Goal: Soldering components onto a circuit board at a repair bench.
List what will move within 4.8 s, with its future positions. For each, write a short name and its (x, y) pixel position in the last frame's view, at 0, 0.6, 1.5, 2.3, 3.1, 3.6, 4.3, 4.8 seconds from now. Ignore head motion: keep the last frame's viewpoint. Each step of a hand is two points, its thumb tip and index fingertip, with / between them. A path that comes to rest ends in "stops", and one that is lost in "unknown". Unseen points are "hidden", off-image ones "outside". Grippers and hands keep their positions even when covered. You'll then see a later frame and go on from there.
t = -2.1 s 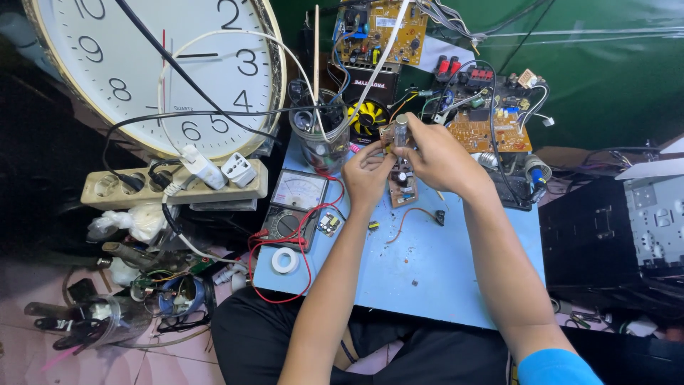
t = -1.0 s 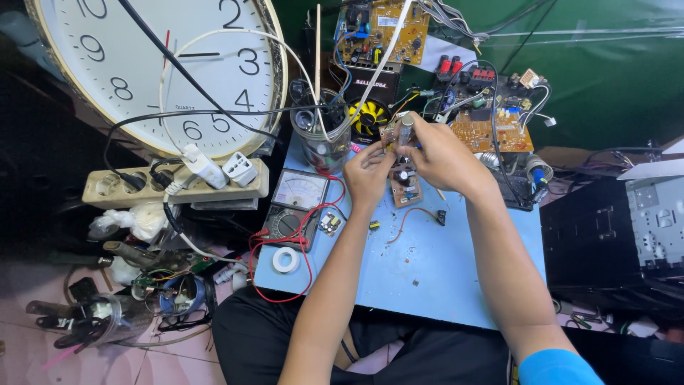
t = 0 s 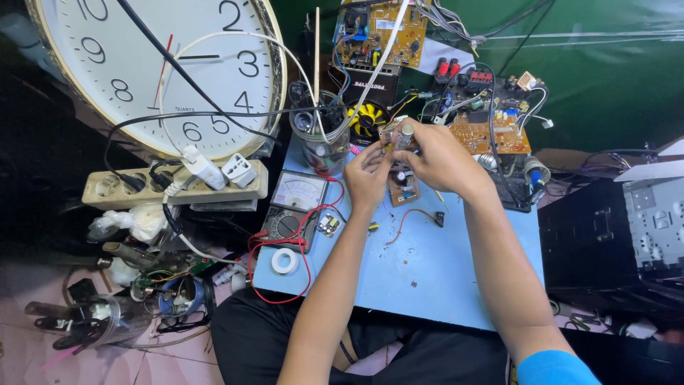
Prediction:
clear lighter-like tool with silver cap: (405, 136) (405, 129) (411, 121) (413, 122) (409, 122) (411, 122) (400, 123) (406, 119)
right hand: (397, 153)/(399, 144) (394, 147)/(399, 141) (404, 140)/(407, 131) (398, 142)/(397, 128) (401, 138)/(406, 133) (399, 140)/(406, 134) (387, 142)/(403, 134) (390, 136)/(407, 130)

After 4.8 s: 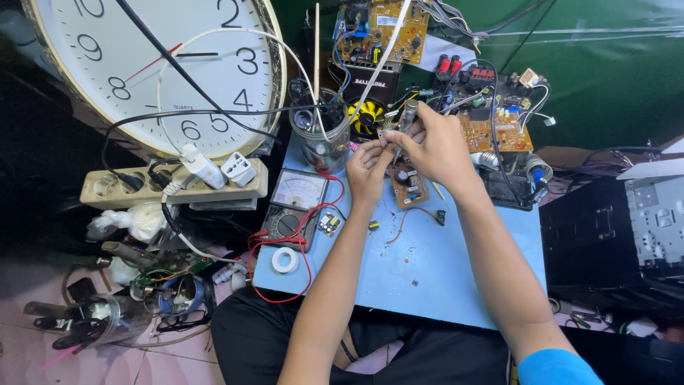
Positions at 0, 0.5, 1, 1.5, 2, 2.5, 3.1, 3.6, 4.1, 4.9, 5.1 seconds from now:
clear lighter-like tool with silver cap: (407, 117) (435, 95) (429, 108) (430, 107) (428, 108) (416, 123) (414, 128) (413, 125) (419, 114) stops
left hand: (396, 146)/(385, 141) (397, 147)/(384, 139) (404, 156)/(392, 125) (411, 155)/(400, 141) (414, 156)/(397, 140) (397, 146)/(389, 138) (389, 146)/(384, 143) (388, 145)/(382, 143) (398, 147)/(386, 145) (393, 145)/(391, 141) (395, 145)/(392, 140)
right hand: (392, 134)/(409, 127) (417, 112)/(425, 109) (423, 129)/(434, 113) (421, 125)/(430, 115) (421, 126)/(427, 117) (414, 139)/(418, 118) (406, 142)/(409, 118) (408, 140)/(411, 117) (412, 134)/(416, 118) stops

